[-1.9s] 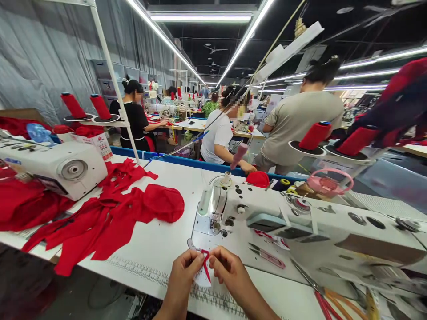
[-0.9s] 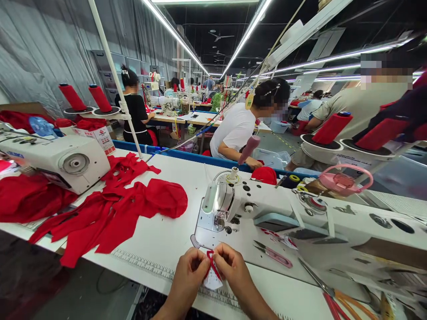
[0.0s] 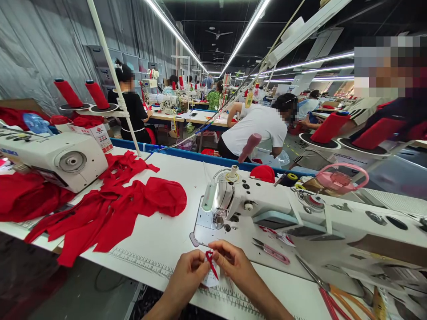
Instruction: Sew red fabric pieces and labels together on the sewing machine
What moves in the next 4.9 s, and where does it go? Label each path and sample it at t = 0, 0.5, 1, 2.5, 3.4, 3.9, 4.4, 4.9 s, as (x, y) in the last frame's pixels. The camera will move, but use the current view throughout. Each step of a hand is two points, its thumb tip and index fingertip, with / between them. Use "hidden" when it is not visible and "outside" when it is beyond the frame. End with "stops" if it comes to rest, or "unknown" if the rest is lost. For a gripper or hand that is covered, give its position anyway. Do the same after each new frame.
red ribbon loop with white label: (211, 267) (213, 254) (211, 243) (211, 241) (213, 237) (214, 230) stops
left hand: (216, 260)/(210, 269) (208, 254)/(209, 252) (215, 263)/(213, 248) (211, 255)/(212, 247) (214, 254)/(217, 236) (213, 243)/(218, 228) (213, 242)/(217, 226) (209, 240)/(216, 226)
right hand: (212, 249)/(209, 251) (214, 237)/(215, 247) (220, 232)/(217, 235) (224, 243)/(211, 235) (231, 239)/(220, 230) (231, 236)/(221, 229) (231, 237)/(222, 232) (231, 236)/(222, 233)

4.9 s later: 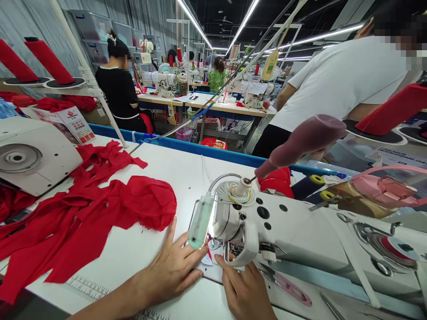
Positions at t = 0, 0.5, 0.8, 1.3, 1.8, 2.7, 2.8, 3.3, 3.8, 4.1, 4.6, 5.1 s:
red ribbon loop with white label: (208, 251) (208, 251) (208, 253) (207, 251) (206, 250) (194, 277) (193, 277) (192, 278) (193, 277) (192, 279) (196, 298) (199, 319)
pink thread snips: (288, 286) (288, 286) (288, 286) (288, 286) (288, 286) (288, 286) (288, 286) (288, 286) (279, 280) (256, 289) (224, 290) (215, 295)
left hand: (200, 269)/(210, 248) (200, 266)/(207, 251) (201, 264)/(209, 247) (200, 263)/(207, 248) (201, 261)/(207, 248) (184, 310)/(197, 279) (182, 311)/(196, 282) (183, 267)/(184, 266) (189, 270)/(187, 277) (187, 265)/(185, 262) (194, 276)/(192, 285) (197, 295)/(194, 302)
right hand: (231, 268)/(218, 259) (230, 271)/(216, 260) (232, 269)/(215, 258) (225, 267)/(212, 248) (227, 267)/(211, 247) (228, 266)/(215, 252) (228, 268)/(214, 254) (228, 267)/(216, 255) (279, 287)/(269, 271) (262, 296)/(250, 284) (214, 300)/(218, 306) (210, 302)/(215, 319)

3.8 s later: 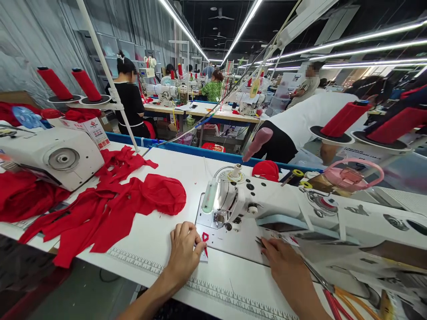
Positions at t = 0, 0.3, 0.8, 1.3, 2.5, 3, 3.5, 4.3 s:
red ribbon loop with white label: (204, 246) (204, 246) (208, 257) (212, 267) (216, 280) (214, 281) (209, 280) (210, 238)
pink thread snips: (270, 248) (252, 254) (228, 253) (222, 255) (236, 267) (232, 267) (228, 269) (229, 243)
left hand: (201, 242)/(200, 246) (199, 237)/(198, 235) (206, 242)/(204, 249) (209, 252)/(207, 258) (214, 264)/(211, 278) (215, 262)/(215, 273) (210, 260)/(204, 276) (211, 254)/(212, 239)
right hand: (268, 249)/(262, 241) (256, 253)/(247, 249) (222, 255)/(225, 262) (219, 255)/(222, 268) (220, 258)/(225, 271) (219, 260)/(224, 273) (213, 259)/(216, 270) (228, 241)/(217, 234)

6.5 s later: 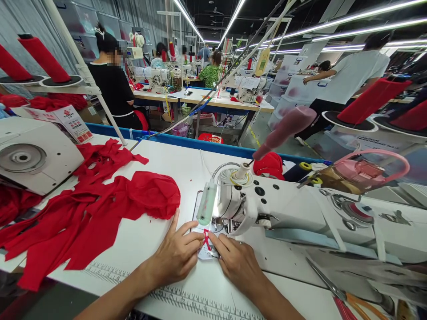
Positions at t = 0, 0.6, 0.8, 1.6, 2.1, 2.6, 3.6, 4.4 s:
red ribbon loop with white label: (206, 244) (206, 245) (206, 245) (206, 245) (207, 244) (206, 244) (208, 268) (215, 276)
pink thread snips: (218, 254) (218, 254) (218, 254) (227, 251) (229, 251) (232, 248) (233, 247) (237, 253)
left hand: (197, 249)/(204, 248) (196, 250)/(205, 249) (195, 251)/(206, 249) (195, 251)/(206, 248) (194, 250)/(206, 247) (195, 248)/(205, 247) (199, 262)/(207, 268) (220, 261)/(207, 269)
right hand: (226, 251)/(209, 233) (227, 253)/(208, 234) (228, 254)/(210, 234) (230, 249)/(219, 234) (231, 246)/(220, 235) (231, 241)/(222, 239) (233, 245)/(222, 238) (225, 249)/(215, 246)

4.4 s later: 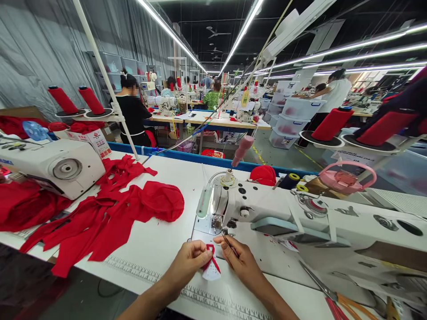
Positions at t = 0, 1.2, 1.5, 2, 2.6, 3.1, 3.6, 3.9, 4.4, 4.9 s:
red ribbon loop with white label: (211, 262) (215, 269) (216, 273) (213, 270) (214, 272) (213, 270) (214, 272) (211, 258) (208, 244) (209, 241)
pink thread snips: (232, 247) (233, 254) (232, 256) (231, 253) (231, 254) (228, 254) (228, 257) (221, 246) (218, 242) (223, 246)
left hand: (215, 249)/(206, 259) (219, 257)/(210, 264) (218, 263)/(210, 267) (218, 259)/(208, 268) (220, 261)/(209, 267) (219, 261)/(209, 268) (219, 261)/(210, 269) (206, 253)/(211, 246) stops
right hand: (221, 242)/(214, 243) (221, 252)/(223, 258) (220, 254)/(225, 260) (219, 249)/(219, 255) (221, 254)/(226, 260) (219, 252)/(224, 260) (216, 255)/(222, 262) (213, 245)/(219, 253) (213, 241)/(213, 245) (222, 246)/(220, 239)

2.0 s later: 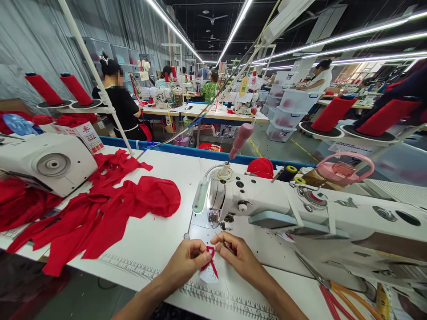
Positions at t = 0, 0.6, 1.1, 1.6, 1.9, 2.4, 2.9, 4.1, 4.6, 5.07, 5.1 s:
red ribbon loop with white label: (209, 264) (211, 266) (210, 264) (210, 265) (207, 252) (205, 238) (206, 235) (206, 236) (206, 240) (206, 236) (206, 236)
pink thread snips: (228, 247) (228, 248) (225, 247) (225, 250) (218, 240) (215, 236) (220, 240) hidden hidden hidden hidden
left hand: (215, 254)/(205, 262) (217, 255)/(206, 261) (216, 255)/(206, 262) (215, 255)/(206, 262) (202, 248)/(207, 240) (206, 249)/(210, 243) (205, 248)/(209, 242) stops
right hand: (216, 243)/(216, 249) (217, 247)/(223, 253) (216, 246)/(221, 254) (213, 249)/(219, 256) (210, 239)/(215, 246) (210, 234)/(210, 238) (219, 240)/(217, 233) (226, 235)/(216, 236) (219, 233)/(218, 235) (226, 232)/(221, 237) (226, 232)/(221, 237)

